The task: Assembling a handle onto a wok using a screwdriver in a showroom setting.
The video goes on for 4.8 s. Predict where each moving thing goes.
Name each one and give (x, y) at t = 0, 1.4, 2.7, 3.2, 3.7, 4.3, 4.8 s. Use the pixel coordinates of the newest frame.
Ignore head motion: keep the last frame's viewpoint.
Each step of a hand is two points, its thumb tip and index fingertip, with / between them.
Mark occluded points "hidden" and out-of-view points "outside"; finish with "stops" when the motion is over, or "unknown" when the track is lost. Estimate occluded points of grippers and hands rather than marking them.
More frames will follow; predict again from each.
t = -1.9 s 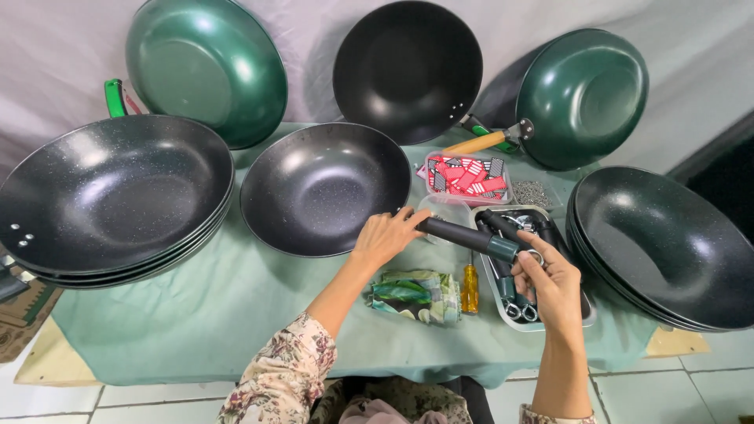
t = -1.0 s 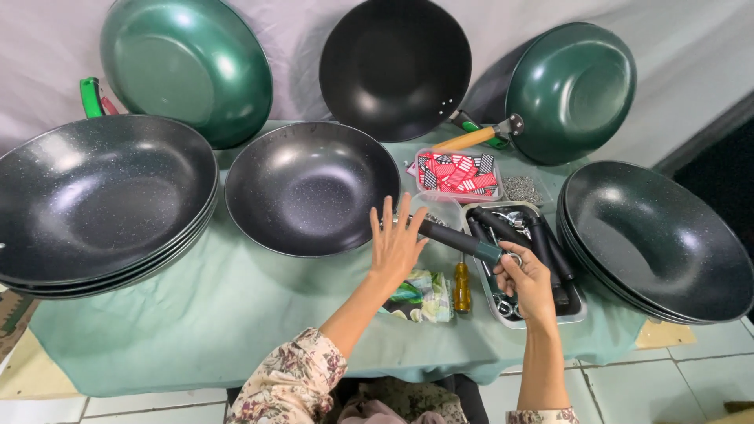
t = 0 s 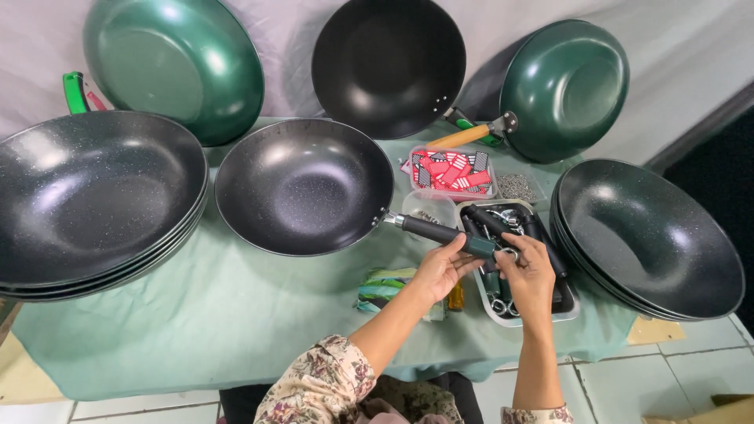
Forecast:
black speckled wok: (304, 187) (297, 179) stops
black and green wok handle with metal ring: (448, 237) (435, 222) (433, 211) (433, 211) (433, 213) stops
left hand: (466, 234)/(470, 241) (448, 215)/(459, 227) (447, 204)/(455, 215) (447, 204)/(453, 215) (446, 203)/(452, 216) (445, 207)/(452, 218) (444, 212)/(450, 223)
right hand: (502, 254)/(508, 235) (501, 238)/(498, 227) (488, 223)/(492, 226) (482, 230)/(486, 215) (486, 231)/(491, 219) (479, 240)/(485, 218) (488, 222)/(488, 244)

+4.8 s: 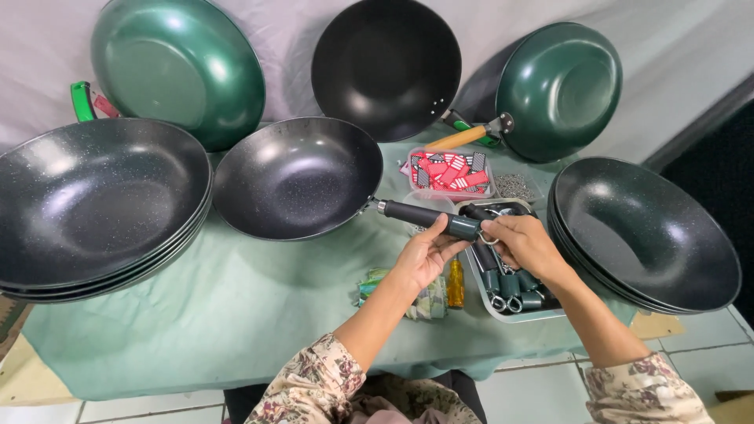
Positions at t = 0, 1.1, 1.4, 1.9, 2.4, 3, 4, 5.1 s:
left hand: (445, 213)/(450, 224) (445, 218)/(453, 229) (446, 217)/(455, 229) (429, 210)/(449, 220) (414, 207)/(431, 210) (415, 207)/(432, 211) (412, 205)/(429, 210) (409, 204)/(426, 211)
right hand: (489, 223)/(489, 244) (487, 233)/(490, 239) (487, 248)/(487, 229) (485, 234)/(500, 250) (487, 231)/(495, 251) (479, 249)/(482, 230) (473, 243)/(475, 226) (476, 226)/(488, 245)

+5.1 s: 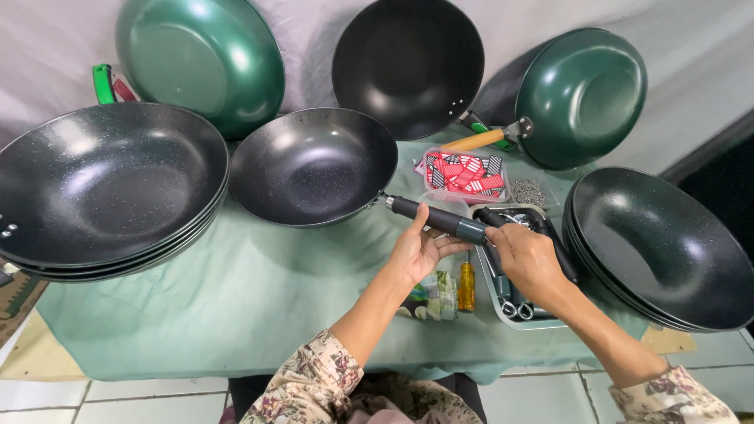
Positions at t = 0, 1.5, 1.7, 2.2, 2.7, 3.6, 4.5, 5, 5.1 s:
black and green wok handle with metal ring: (439, 219) (438, 222) (438, 224) (437, 223) (437, 225) (436, 225) (439, 246) stops
left hand: (425, 202)/(441, 211) (426, 208)/(436, 215) (427, 210)/(437, 216) (425, 209)/(437, 213) (425, 210)/(437, 215) (426, 212)/(437, 217) (442, 246)/(444, 264) (452, 176)/(457, 172) (455, 174)/(462, 171)
right hand: (491, 228)/(502, 248) (475, 255)/(490, 231) (485, 254)/(491, 240) (490, 232)/(488, 256) (483, 250)/(494, 240) (483, 245)/(496, 261) (496, 243)/(491, 247) (467, 183)/(468, 174) (459, 185)/(465, 174)

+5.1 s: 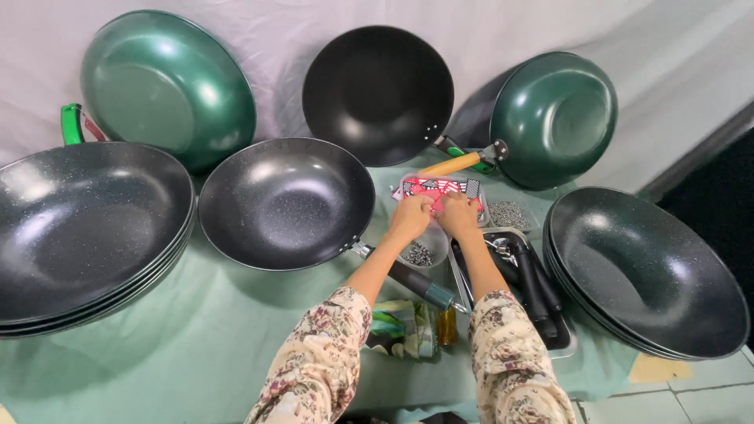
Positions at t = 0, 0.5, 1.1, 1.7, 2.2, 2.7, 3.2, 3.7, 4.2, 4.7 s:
white-backed paper tag: hidden hidden (453, 183) (449, 203) (445, 211) (428, 225) (426, 239) (424, 243) (422, 243) (418, 240)
small metal bead chain: hidden hidden hidden hidden (502, 200) (466, 208) (481, 208) (498, 203) (503, 205) hidden
left hand: (426, 205)/(434, 202) (428, 201)/(437, 193) (451, 188)/(448, 188) (448, 195)/(450, 186) (445, 202)/(447, 193) (426, 216)/(428, 204) (426, 231)/(426, 220) (423, 236)/(425, 225) (421, 234)/(424, 224) (416, 231)/(423, 226)
right hand: (434, 213)/(440, 202) (446, 199)/(447, 200) (470, 181)/(467, 175) (503, 217)/(503, 218) (505, 194)/(502, 194) (470, 198)/(470, 199) (485, 196)/(484, 196) (501, 190)/(500, 190) (506, 198)/(505, 196) (505, 212)/(506, 219)

